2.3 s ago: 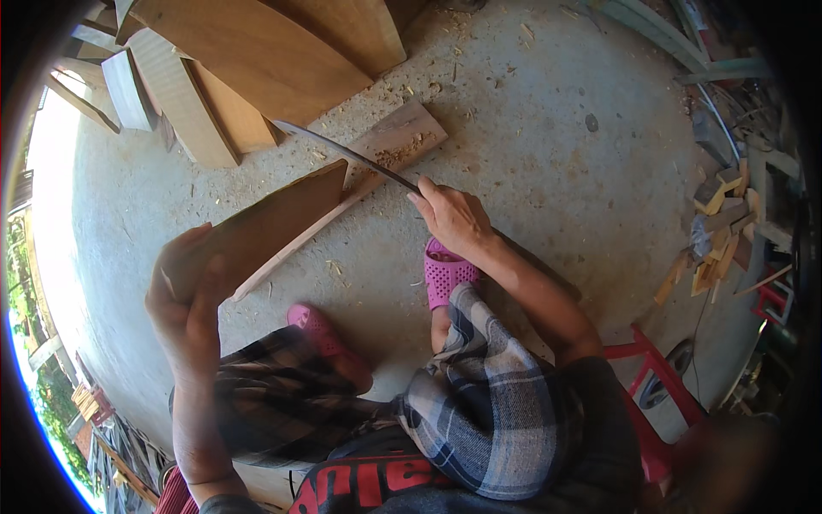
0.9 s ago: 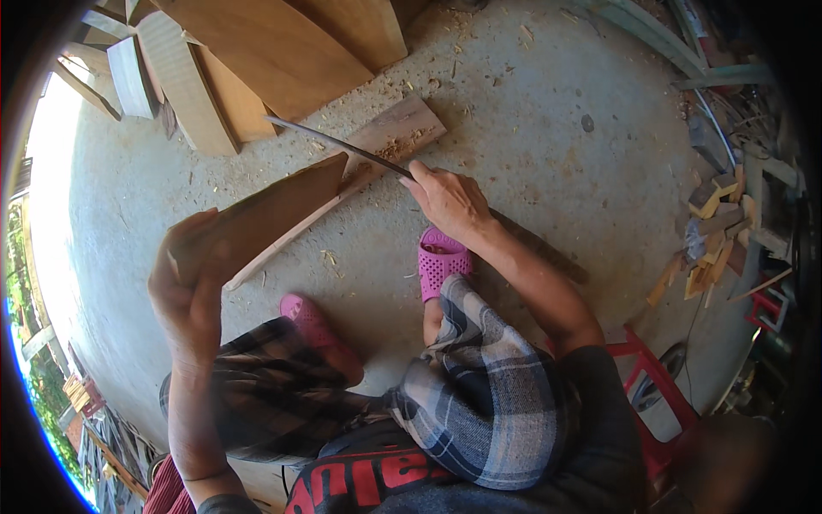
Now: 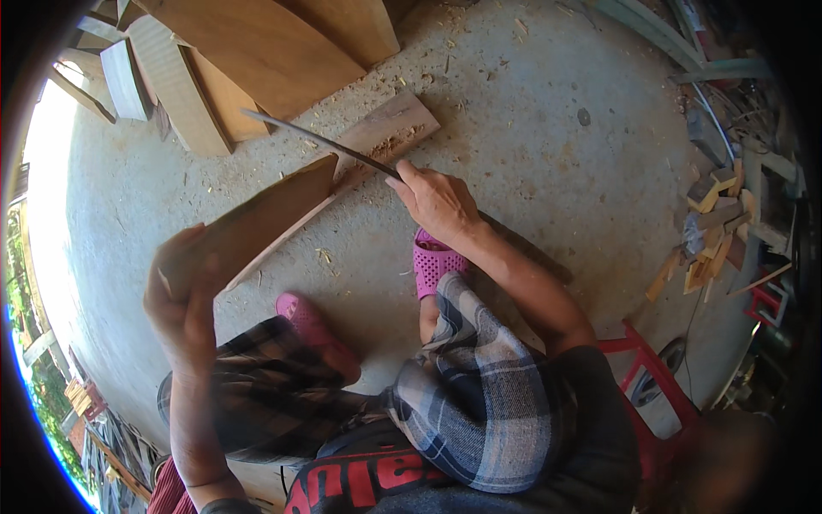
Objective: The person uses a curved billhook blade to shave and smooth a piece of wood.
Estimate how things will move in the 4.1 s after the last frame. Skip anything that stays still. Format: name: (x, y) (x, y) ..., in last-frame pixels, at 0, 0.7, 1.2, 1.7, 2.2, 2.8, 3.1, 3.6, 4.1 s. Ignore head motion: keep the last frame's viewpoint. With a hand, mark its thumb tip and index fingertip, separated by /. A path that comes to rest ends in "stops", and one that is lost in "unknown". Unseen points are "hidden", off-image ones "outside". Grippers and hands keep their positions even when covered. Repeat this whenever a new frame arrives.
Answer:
short brown wooden board: (253, 225) (248, 226) (247, 233) (252, 238) (249, 240) (245, 239) (295, 240) (316, 222) (298, 235)
curved billhook with long wooden handle: (389, 171) (392, 177) (392, 175) (388, 174) (391, 179) (431, 178) (400, 163) stops
left hand: (205, 260)/(194, 229) (196, 257)/(187, 231) (202, 265)/(193, 236) (214, 273)/(200, 242) (203, 276)/(192, 253) (193, 277)/(186, 255) (193, 269)/(195, 242) (224, 251)/(227, 245) (215, 244)/(230, 248)
right hand: (397, 185)/(409, 179) (399, 189)/(413, 185) (400, 186)/(413, 181) (395, 185)/(409, 179) (398, 189)/(410, 183) (440, 161)/(453, 159) (435, 165)/(410, 170) (412, 193)/(414, 174) (383, 207)/(395, 209)

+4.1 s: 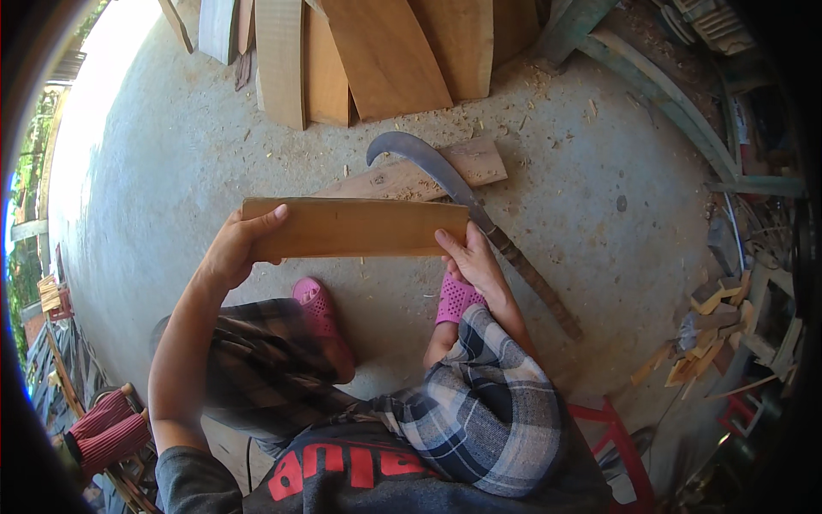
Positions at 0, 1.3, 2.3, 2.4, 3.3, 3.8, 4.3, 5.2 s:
short brown wooden board: (357, 227) (324, 196) stops
curved billhook with long wooden handle: (464, 197) (443, 197) (416, 205) (414, 205) (414, 205) (427, 207) (447, 202) (430, 205)
left hand: (282, 204)/(289, 214) (281, 201)/(276, 184) (280, 209)/(277, 191) (278, 207)/(276, 190) (278, 208)/(275, 188) (281, 208)/(279, 188) (279, 208)/(275, 188) (284, 205)/(282, 182)
right hand: (437, 230)/(443, 235) (441, 217)/(454, 213) (426, 214)/(439, 210) (428, 213)/(441, 209) (424, 220)/(438, 216) (431, 219)/(446, 217) (441, 217)/(454, 213) (428, 217)/(445, 216)

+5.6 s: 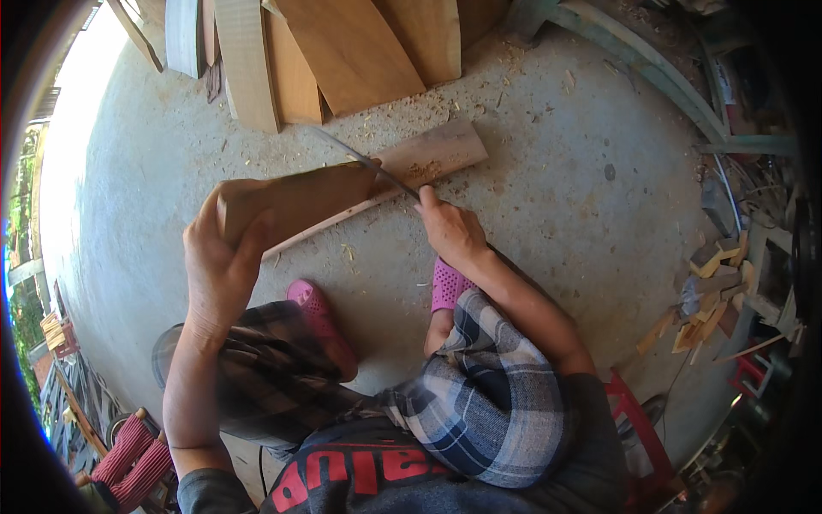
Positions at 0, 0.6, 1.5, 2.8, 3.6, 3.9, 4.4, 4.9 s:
curved billhook with long wooden handle: (411, 193) (412, 190) (420, 191) (404, 194) (427, 204) (436, 205) (434, 198) (441, 189)
left hand: (263, 213)/(259, 188) (261, 196)/(253, 178) (258, 216)/(253, 194) (243, 218)/(238, 200) (244, 234)/(242, 221) (260, 238)/(252, 214) (271, 228)/(266, 205) (265, 231)/(261, 212)
right hand: (415, 204)/(431, 201) (417, 204)/(429, 199) (419, 199)/(433, 196) (410, 209)/(424, 204) (436, 214)/(442, 207) (442, 218)/(449, 214) (434, 211)/(446, 213) (443, 203)/(456, 204)

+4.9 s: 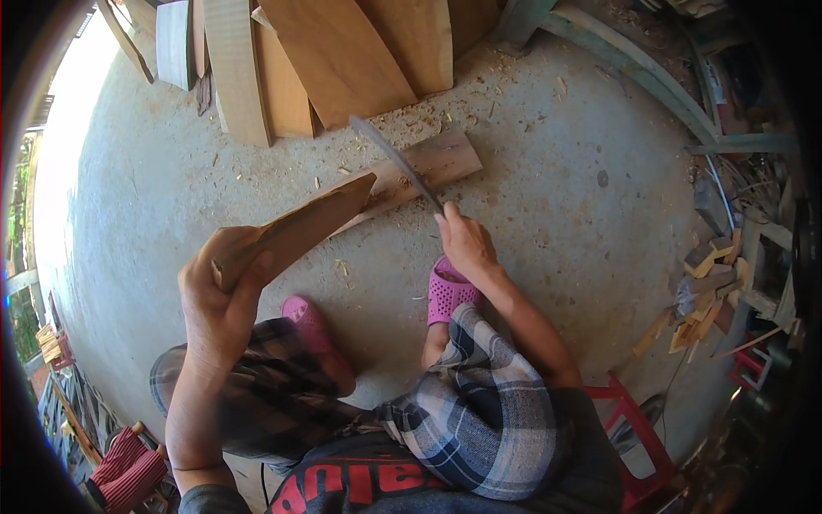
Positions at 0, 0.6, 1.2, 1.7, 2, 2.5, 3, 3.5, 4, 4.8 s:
short brown wooden board: (302, 229) (302, 227) (298, 229) (299, 225) (295, 221) (294, 221) (293, 222) (294, 216) (291, 210) (290, 204)
curved billhook with long wooden handle: (434, 203) (412, 227) (414, 217) (420, 209) (414, 203) (412, 210) (414, 207) (419, 207) (416, 211) (413, 204)
left hand: (259, 254)/(253, 235) (262, 253)/(254, 232) (262, 248)/(253, 228) (257, 242)/(250, 223) (254, 239)/(249, 220) (251, 240)/(245, 220) (251, 238)/(243, 218) (248, 233)/(241, 216) (243, 215)/(238, 198) (236, 204)/(236, 189)
right hand: (436, 217)/(450, 218) (417, 236)/(430, 233) (422, 227)/(433, 224) (424, 221)/(435, 221) (417, 216)/(429, 211) stops

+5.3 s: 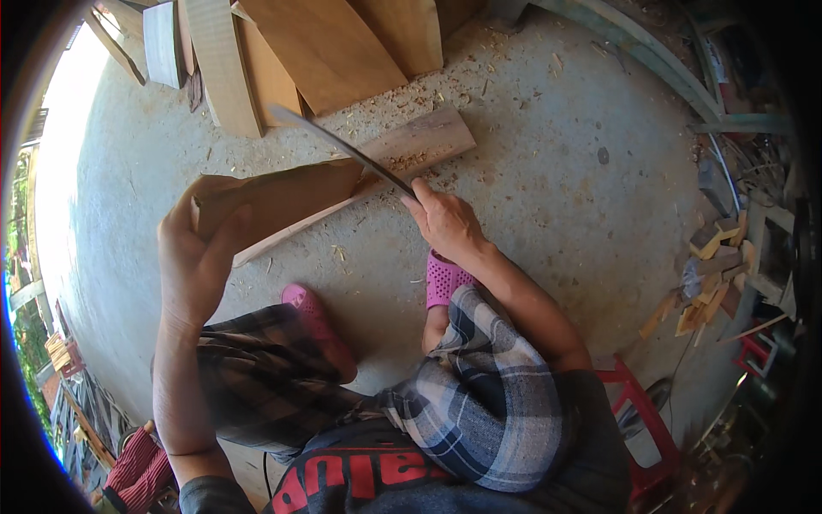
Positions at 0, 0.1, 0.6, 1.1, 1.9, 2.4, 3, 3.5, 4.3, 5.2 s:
short brown wooden board: (281, 200) (285, 202) (283, 218) (278, 221) (276, 219) (275, 223) (277, 221) (276, 220) (272, 212) (288, 204)
curved billhook with long wooden handle: (405, 188) (418, 189) (421, 187) (419, 184) (414, 188) (408, 185) (405, 186) (406, 188) (413, 193) (423, 183)
left hand: (237, 212)/(234, 193) (236, 214)/(232, 192) (239, 246)/(231, 222) (233, 250)/(226, 231) (232, 247)/(224, 228) (232, 247)/(226, 228) (232, 245)/(227, 225) (231, 245)/(223, 224) (229, 227)/(223, 208) (241, 218)/(233, 199)

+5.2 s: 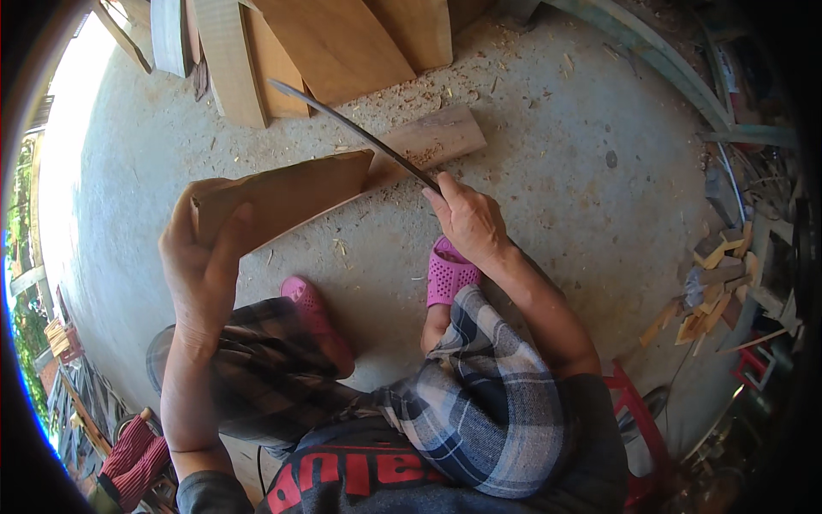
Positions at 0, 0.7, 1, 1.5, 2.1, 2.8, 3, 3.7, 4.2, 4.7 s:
short brown wooden board: (288, 198) (285, 195) (285, 198) (283, 212) (281, 193) (280, 196) (278, 198) (276, 205) stops
left hand: (240, 210)/(232, 191) (236, 202)/(229, 186) (234, 207)/(228, 190) (232, 224)/(223, 208) (224, 211)/(214, 191) (223, 218)/(216, 203) (221, 217)/(216, 203) (220, 227)/(212, 212) (212, 232)/(204, 221) (215, 240)/(207, 223)

